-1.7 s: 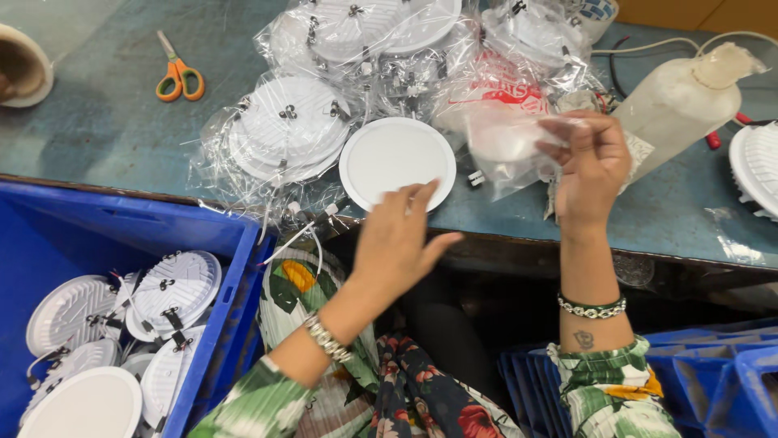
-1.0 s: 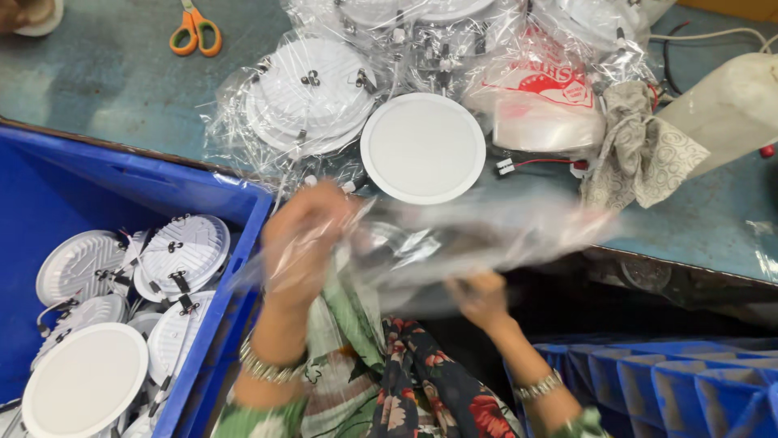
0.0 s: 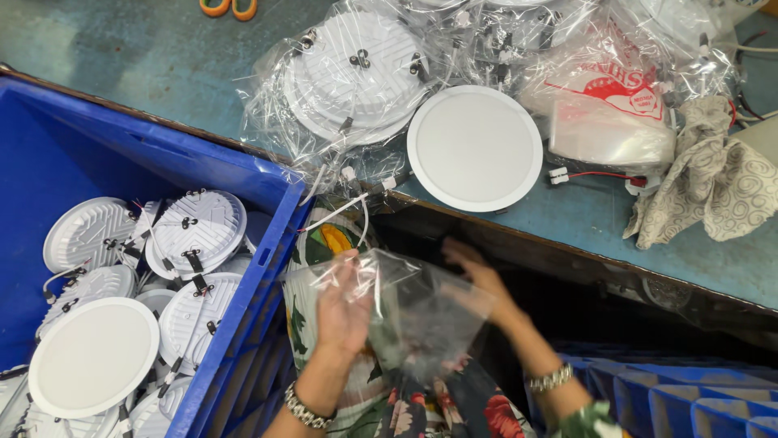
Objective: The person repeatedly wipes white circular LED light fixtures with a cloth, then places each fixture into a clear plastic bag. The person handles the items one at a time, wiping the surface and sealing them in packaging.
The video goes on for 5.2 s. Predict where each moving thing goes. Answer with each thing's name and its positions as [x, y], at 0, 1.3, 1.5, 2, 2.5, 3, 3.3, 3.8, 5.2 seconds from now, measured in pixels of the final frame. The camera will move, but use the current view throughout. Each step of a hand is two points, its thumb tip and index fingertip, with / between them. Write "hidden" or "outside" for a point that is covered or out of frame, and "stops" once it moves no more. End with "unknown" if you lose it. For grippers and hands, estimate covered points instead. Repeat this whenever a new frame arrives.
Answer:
clear plastic bag: [401, 310] [393, 317] [399, 302] [428, 306] [435, 337] [447, 351] [443, 347] [444, 309] [441, 292]
left hand: [347, 268]/[353, 259] [468, 390]/[453, 337] [421, 350]/[430, 325] [444, 324]/[440, 322] [450, 302]/[441, 293] [423, 275]/[430, 299] [418, 276]/[424, 298] [439, 305]/[437, 279] [412, 274]/[382, 293]
right hand: [446, 289]/[449, 246] [456, 301]/[448, 288] [458, 296]/[449, 275] [469, 309]/[461, 268] [468, 294]/[479, 280] [429, 285]/[439, 297] [426, 283]/[443, 295] [454, 275]/[467, 285] [483, 293]/[492, 299]

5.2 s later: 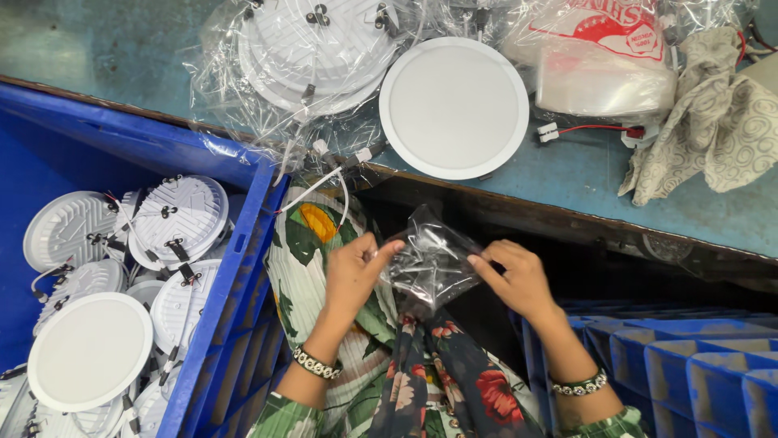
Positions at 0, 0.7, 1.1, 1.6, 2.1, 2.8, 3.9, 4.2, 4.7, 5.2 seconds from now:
clear plastic bag: [428, 262] [421, 239] [419, 243] [457, 261] [429, 286] [429, 282] [425, 279] [428, 268] [444, 238] [432, 254]
white round LED light fixture: [453, 108] [453, 108] [453, 108] [453, 108] [453, 108] [457, 100] [459, 281] [433, 280] [449, 241] [422, 246]
left hand: [396, 246]/[367, 267] [455, 273]/[444, 269] [469, 299]/[457, 294] [467, 315]/[460, 319] [380, 246]/[387, 259] [367, 243]/[374, 249] [404, 232]/[409, 228] [427, 252]/[426, 236] [457, 308]/[463, 298] [519, 325]/[515, 319]
right hand: [472, 260]/[482, 265] [424, 268]/[407, 249] [422, 235]/[422, 231] [424, 237]/[410, 220] [468, 273]/[452, 263] [506, 132]/[466, 135] [495, 309]/[498, 285] [464, 299]/[462, 281] [475, 281]/[464, 272] [457, 305]/[444, 284]

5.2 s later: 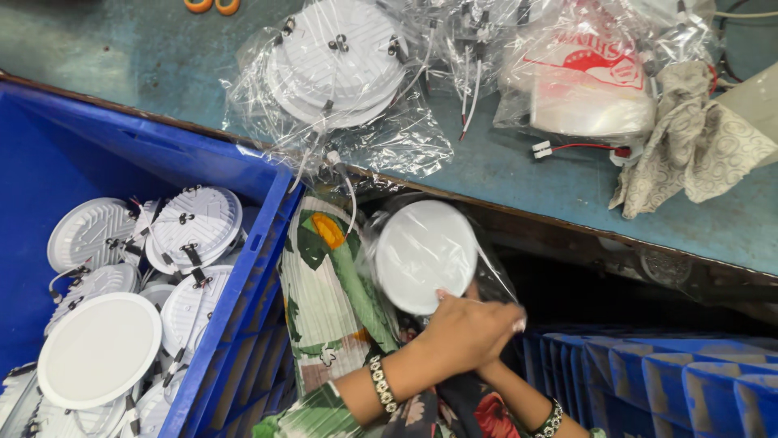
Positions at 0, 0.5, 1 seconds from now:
clear plastic bag: [435, 262] [460, 279] [433, 317]
white round LED light fixture: [425, 257] [448, 252] [426, 327]
left hand: [517, 328]/[513, 323] [469, 374]/[474, 358] [400, 309]/[422, 309]
right hand: [457, 317]/[446, 296] [481, 286]/[464, 277] [467, 344]/[446, 309]

